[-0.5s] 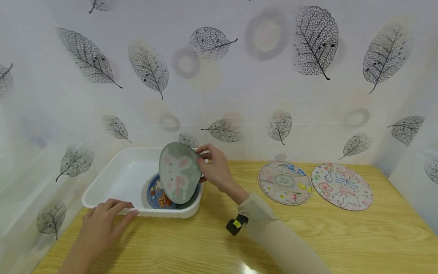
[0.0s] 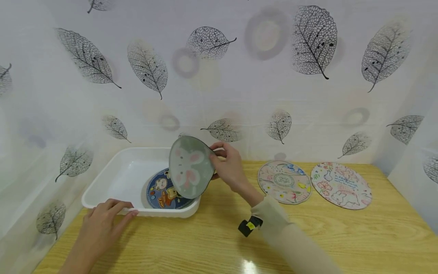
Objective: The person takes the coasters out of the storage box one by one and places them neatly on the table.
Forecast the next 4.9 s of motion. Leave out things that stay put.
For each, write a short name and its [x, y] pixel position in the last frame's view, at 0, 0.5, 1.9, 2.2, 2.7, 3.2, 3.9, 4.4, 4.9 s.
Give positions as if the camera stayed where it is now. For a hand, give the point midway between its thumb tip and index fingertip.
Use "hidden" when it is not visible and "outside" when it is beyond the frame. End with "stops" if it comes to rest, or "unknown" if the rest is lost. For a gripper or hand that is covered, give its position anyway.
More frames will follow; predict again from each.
green rabbit coaster: [190, 167] [201, 163] [232, 161] [235, 166] [230, 170] [228, 173] [231, 178] stops
right hand: [209, 152] [221, 149] [254, 152] [254, 156] [247, 158] [246, 160] [248, 163] [248, 166] [248, 167]

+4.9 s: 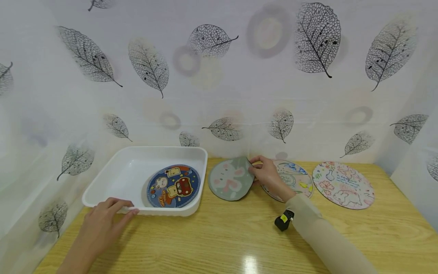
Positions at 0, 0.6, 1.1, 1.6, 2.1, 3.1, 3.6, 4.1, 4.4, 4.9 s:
left hand: [135, 210] [135, 211] [135, 211] [135, 210] [135, 211] [135, 210] [141, 209] [143, 211] [142, 213] [142, 217]
right hand: [249, 166] [248, 166] [249, 165] [253, 167] [255, 169] [255, 170] [253, 169] [248, 178] [246, 184] [237, 185]

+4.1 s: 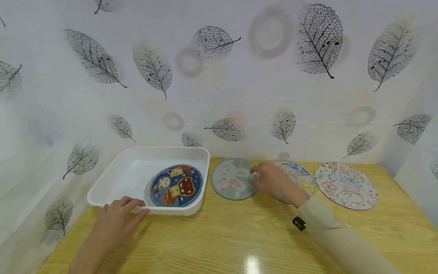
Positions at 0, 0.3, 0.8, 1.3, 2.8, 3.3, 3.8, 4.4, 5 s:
right hand: [250, 178] [248, 184] [239, 185] [219, 182] [183, 187] [181, 185] [178, 185] [179, 187] [181, 175]

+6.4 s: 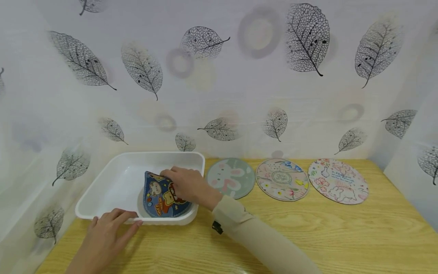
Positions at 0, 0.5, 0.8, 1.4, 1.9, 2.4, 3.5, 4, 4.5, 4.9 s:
blue cartoon bear coaster: [166, 195] [165, 194] [165, 192] [166, 187] [167, 184] [169, 183] [174, 180] [177, 178] [181, 176] [184, 176]
right hand: [166, 179] [166, 176] [168, 175] [171, 169] [176, 167] [180, 165] [190, 165] [195, 163] [200, 162] [203, 162]

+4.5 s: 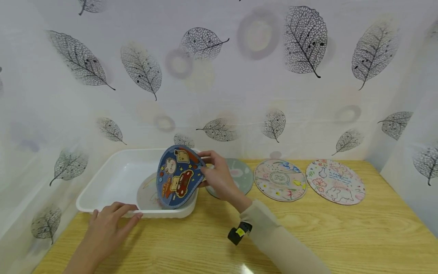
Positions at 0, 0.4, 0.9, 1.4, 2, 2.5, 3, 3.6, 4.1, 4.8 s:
blue cartoon bear coaster: [179, 177] [183, 177] [187, 176] [191, 176] [197, 175] [202, 173] [210, 172] [224, 175] [242, 180] [277, 193]
right hand: [199, 162] [202, 162] [207, 162] [212, 163] [218, 162] [224, 161] [234, 161] [248, 164] [267, 169] [305, 184]

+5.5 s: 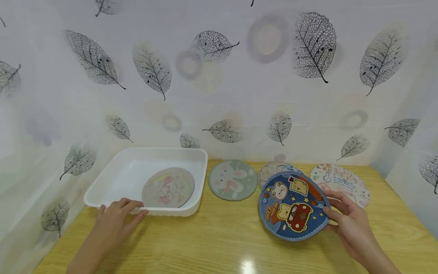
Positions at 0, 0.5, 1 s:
blue cartoon bear coaster: [294, 206] [308, 215] [320, 225]
right hand: [322, 199] [338, 207] [351, 214]

